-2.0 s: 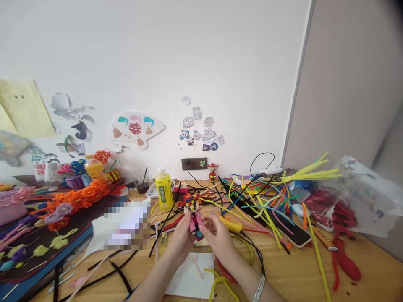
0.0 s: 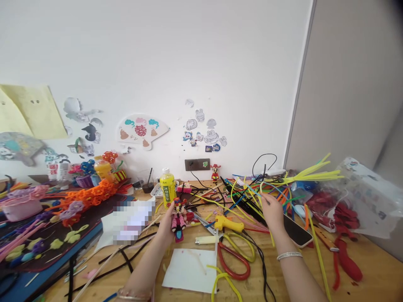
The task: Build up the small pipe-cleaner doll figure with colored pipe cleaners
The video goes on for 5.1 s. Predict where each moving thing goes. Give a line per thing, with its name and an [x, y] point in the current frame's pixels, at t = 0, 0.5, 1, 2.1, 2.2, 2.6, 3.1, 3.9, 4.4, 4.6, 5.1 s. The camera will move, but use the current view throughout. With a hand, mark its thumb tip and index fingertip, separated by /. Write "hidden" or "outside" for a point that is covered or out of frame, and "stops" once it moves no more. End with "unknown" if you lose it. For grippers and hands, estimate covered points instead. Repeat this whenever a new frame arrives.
pink pipe-cleaner doll: [178, 221] [174, 229] hidden [174, 227] stops
light blue pipe cleaner: [280, 194] [280, 194] [280, 194] [255, 192] [252, 194] [212, 215] [210, 214] [211, 219] stops
folded yellow pipe cleaner: [263, 199] [250, 194] [262, 197] hidden hidden [261, 217] stops
left hand: [177, 202]/[185, 208] [178, 212]/[173, 212] [192, 210]/[192, 210] [176, 201]/[184, 207] [191, 206]/[200, 210] [198, 210]/[203, 206] [208, 219]/[213, 224] [209, 221]/[210, 231] [207, 217]/[205, 230] [207, 216]/[203, 229] [206, 218]/[205, 227]
right hand: [262, 197]/[258, 194] [251, 199]/[245, 192] [257, 195]/[253, 186] [254, 194]/[252, 194] [251, 195]/[248, 195] [216, 210]/[214, 216] [202, 233]/[204, 248] [216, 216]/[212, 218] [220, 215]/[216, 221] [218, 218]/[217, 225] [216, 219]/[216, 225]

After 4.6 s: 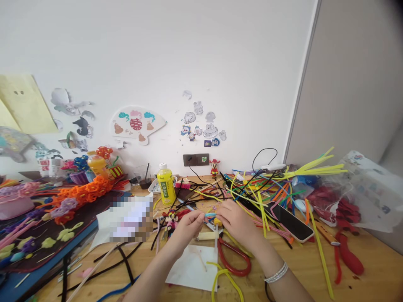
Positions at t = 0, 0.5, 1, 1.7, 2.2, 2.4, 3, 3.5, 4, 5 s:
left hand: [207, 212]/[203, 226] [206, 214]/[204, 223] [204, 211]/[203, 217] [205, 220]/[210, 216] [202, 219]/[203, 228] [201, 219]/[202, 227] [202, 225]/[208, 227] [204, 224]/[213, 214] [211, 224]/[215, 208] [207, 221]/[211, 229]
right hand: [218, 214]/[217, 221] [216, 215]/[216, 221] [208, 222]/[206, 230] [213, 216]/[211, 225] [212, 218]/[211, 226] [209, 222]/[210, 225] [214, 217]/[211, 221] [209, 217]/[210, 221] [210, 215]/[213, 224] [208, 217]/[211, 228]

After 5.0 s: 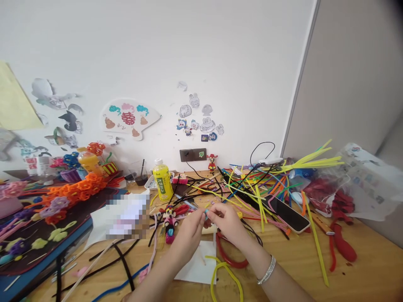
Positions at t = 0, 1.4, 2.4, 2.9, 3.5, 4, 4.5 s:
light blue pipe cleaner: [205, 214] [208, 215] [205, 217] [206, 216] [207, 215] [209, 222] [211, 218]
left hand: [204, 216]/[208, 224] [209, 215]/[205, 228] [198, 219]/[203, 223] [197, 221]/[205, 225] [204, 217]/[206, 225] [207, 221]/[204, 233] [208, 218]/[208, 222]
right hand: [205, 213]/[208, 224] [208, 218]/[211, 224] [210, 215]/[206, 222] [210, 216]/[207, 220] [210, 218]/[207, 222] [210, 219]/[211, 225] [213, 213]/[215, 218]

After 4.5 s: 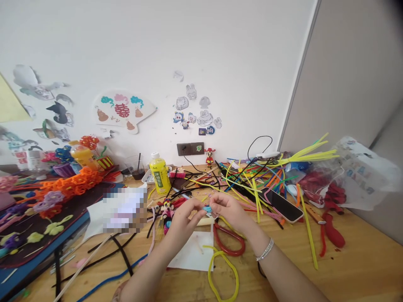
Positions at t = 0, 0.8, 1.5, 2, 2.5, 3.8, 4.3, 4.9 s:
pink pipe-cleaner doll: [167, 215] [167, 215] [169, 214] [183, 202] [197, 212] [189, 219] [166, 227] [166, 227]
light blue pipe cleaner: [208, 210] [206, 209] [203, 206] [195, 212] [199, 218] [196, 219] [198, 205] [187, 200]
left hand: [205, 210]/[205, 214] [199, 209]/[201, 208] [174, 211]/[167, 214] [186, 196]/[179, 193] [201, 207]/[198, 200] [191, 209]/[189, 201] [198, 203]/[196, 215] [188, 200]/[189, 198]
right hand: [210, 205]/[212, 210] [209, 206]/[211, 208] [206, 205]/[207, 206] [197, 210]/[199, 213] [200, 216]/[202, 218] [197, 222]/[199, 221] [199, 210]/[199, 211] [229, 187]/[228, 187]

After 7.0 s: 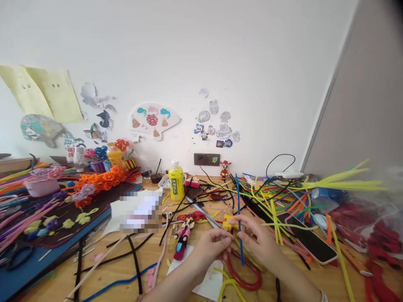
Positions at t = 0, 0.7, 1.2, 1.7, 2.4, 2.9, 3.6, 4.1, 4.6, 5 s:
light blue pipe cleaner: [228, 242] [232, 245] [230, 250] [228, 236] [229, 237] [229, 240] [231, 241] [226, 232] [229, 239] [232, 239]
dark blue pipe cleaner: [239, 220] [240, 217] [239, 217] [242, 215] [248, 216] [250, 214] [250, 216] [256, 221] [267, 227] [237, 245]
left hand: [236, 238]/[235, 241] [241, 249]/[237, 260] [245, 256]/[235, 263] [237, 238]/[230, 239] [238, 240]/[231, 240] [231, 246]/[233, 250] [234, 246]/[237, 251] [232, 235]/[231, 241] [235, 242]/[233, 249] [235, 237]/[230, 250]
right hand: [238, 232]/[232, 220] [235, 229]/[235, 216] [233, 231]/[231, 221] [237, 235]/[230, 235] [234, 235]/[233, 241] [231, 239]/[232, 246] [233, 238]/[234, 242] [235, 237]/[228, 238] [236, 238]/[233, 246] [235, 241]/[234, 246]

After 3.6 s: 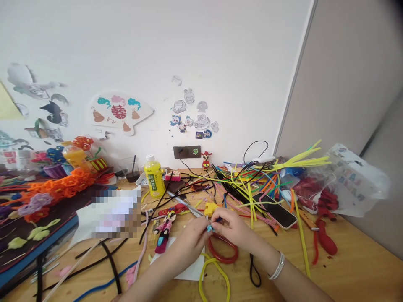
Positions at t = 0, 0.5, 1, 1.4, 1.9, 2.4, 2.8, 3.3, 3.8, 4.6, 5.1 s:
light blue pipe cleaner: [209, 227] [204, 220] [207, 226] [210, 225] [213, 227] [205, 220] [211, 225] [208, 225] [213, 230] [210, 224] [207, 221]
dark blue pipe cleaner: [225, 201] [229, 206] [239, 209] [212, 230] [248, 218] [249, 221] [255, 233] [248, 218] [215, 233] [252, 218] [251, 225]
left hand: [212, 231]/[215, 235] [209, 222]/[209, 227] [213, 228]/[211, 234] [212, 223]/[209, 236] [213, 230]/[211, 243] [200, 223]/[205, 230] [207, 227]/[207, 239] [202, 231]/[210, 235] [211, 232]/[209, 242] [211, 226]/[207, 239] [209, 217]/[211, 228]
right hand: [211, 224]/[213, 228] [212, 223]/[206, 225] [213, 224]/[212, 231] [212, 227]/[213, 231] [214, 222]/[213, 227] [211, 229]/[213, 236] [212, 220]/[212, 227] [210, 232]/[213, 239] [211, 221]/[213, 230] [211, 227]/[216, 232] [208, 225]/[209, 225]

